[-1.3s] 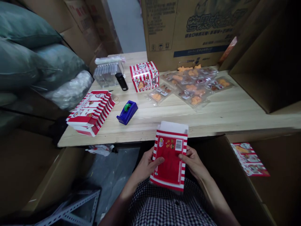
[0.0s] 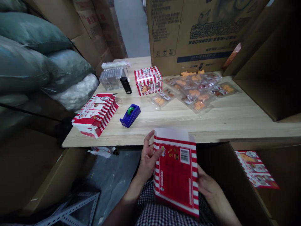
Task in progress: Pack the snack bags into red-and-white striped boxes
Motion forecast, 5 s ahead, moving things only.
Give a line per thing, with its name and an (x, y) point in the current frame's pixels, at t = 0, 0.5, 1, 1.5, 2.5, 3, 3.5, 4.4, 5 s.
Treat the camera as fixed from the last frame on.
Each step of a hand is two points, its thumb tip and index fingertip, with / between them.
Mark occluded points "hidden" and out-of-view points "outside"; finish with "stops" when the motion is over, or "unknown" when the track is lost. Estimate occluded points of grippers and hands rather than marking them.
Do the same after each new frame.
red-and-white striped snack box: (176, 173) (175, 168) (175, 170) (173, 170) (167, 169) (166, 176) (169, 172) (172, 174) (171, 181)
left hand: (163, 150)/(153, 133) (156, 146)/(154, 133) (163, 149)/(155, 133) (164, 150)/(161, 135) (156, 141)/(158, 140) (155, 146)/(155, 149) (161, 142)/(159, 141) (160, 143)/(163, 135) (159, 148)/(162, 143)
right hand: (198, 179)/(180, 159) (184, 164)/(181, 157) (190, 173)/(181, 162) (177, 174)/(175, 162) (183, 146)/(179, 140) (176, 149)/(175, 146) (178, 144)/(175, 140) (184, 144)/(179, 136) (181, 150)/(176, 143)

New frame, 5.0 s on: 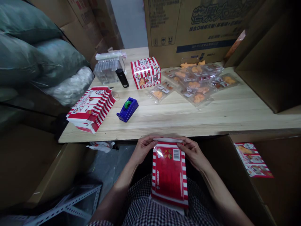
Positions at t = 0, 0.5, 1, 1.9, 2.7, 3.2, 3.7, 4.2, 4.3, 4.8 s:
red-and-white striped snack box: (169, 174) (169, 175) (170, 174) (172, 176) (173, 181) (176, 160) (184, 165) (180, 164) (175, 161) (168, 163)
left hand: (158, 142)/(161, 137) (157, 144)/(162, 141) (160, 143)/(164, 139) (164, 144)/(168, 141) (165, 157)/(171, 146) (159, 160)/(172, 152) (161, 170)/(178, 167) (158, 164)/(171, 161) (158, 158)/(169, 154) (161, 138)/(165, 132)
right hand: (179, 144)/(175, 137) (177, 147)/(172, 142) (178, 143)/(173, 140) (180, 145)/(173, 142) (187, 153)/(178, 150) (193, 151)/(186, 139) (186, 159)/(179, 148) (190, 158)/(180, 149) (191, 159)/(180, 150) (180, 136)/(175, 133)

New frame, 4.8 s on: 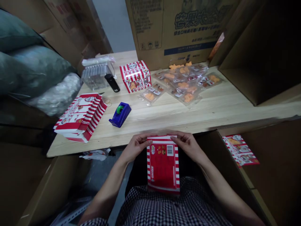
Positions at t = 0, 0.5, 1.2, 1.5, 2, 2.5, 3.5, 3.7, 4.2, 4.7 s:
red-and-white striped snack box: (163, 164) (164, 169) (165, 169) (163, 168) (171, 161) (167, 158) (164, 151) (166, 156) (166, 140) (153, 126)
left hand: (154, 141)/(158, 134) (154, 147)/(157, 142) (154, 154)/(159, 149) (143, 142)/(144, 132) (116, 116)/(114, 120) (112, 124)/(111, 127) (159, 148)/(149, 137) (159, 149)/(149, 135) (157, 142)/(159, 133) (147, 123)/(148, 119)
right hand: (172, 137)/(168, 134) (170, 145)/(167, 143) (173, 156)/(167, 151) (168, 151)/(165, 149) (179, 147)/(178, 143) (179, 149)/(178, 144) (170, 158)/(165, 155) (171, 155)/(169, 154) (178, 118)/(179, 118) (166, 109)/(167, 111)

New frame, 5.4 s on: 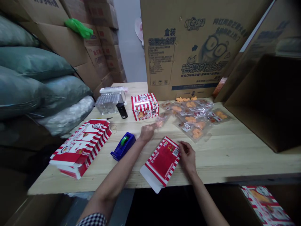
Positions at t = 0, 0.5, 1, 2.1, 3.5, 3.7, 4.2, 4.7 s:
red-and-white striped snack box: (162, 163) (155, 175) (163, 166) (166, 172) (167, 172) (168, 169) (168, 173) (165, 174)
clear plastic snack bag: (161, 121) (169, 181) (126, 211) (126, 194) (163, 165) (167, 165) (168, 171) (165, 172)
left hand: (154, 127)/(157, 126) (129, 186)/(119, 152) (111, 218)/(115, 207) (118, 199)/(122, 192) (157, 181)/(158, 161) (159, 180)/(161, 162) (157, 166)/(158, 169) (150, 168)/(156, 161)
right hand: (181, 145)/(181, 143) (172, 176)/(168, 164) (162, 188)/(150, 157) (161, 191)/(150, 160) (159, 185)/(194, 158) (185, 171)/(181, 157) (182, 164)/(185, 170) (180, 165)/(181, 167)

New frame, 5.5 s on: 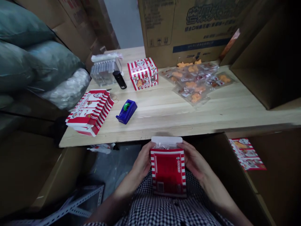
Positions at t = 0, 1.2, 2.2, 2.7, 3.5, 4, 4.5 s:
left hand: (157, 143)/(160, 142) (158, 149)/(163, 144) (158, 146)/(161, 144) (159, 148)/(165, 145) (164, 146)/(168, 144) (163, 146)/(167, 146) (160, 150)/(167, 145)

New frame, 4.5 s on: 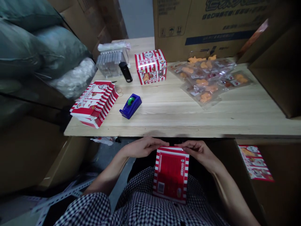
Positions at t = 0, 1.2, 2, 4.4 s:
red-and-white striped snack box: (171, 174) (171, 172) (171, 172) (183, 119)
left hand: (163, 151)/(171, 147) (178, 148)/(185, 148) (181, 150)/(183, 151) (122, 116)/(121, 120)
right hand: (183, 148)/(178, 147) (185, 153)/(180, 139) (184, 154)/(180, 141) (197, 121)/(200, 110)

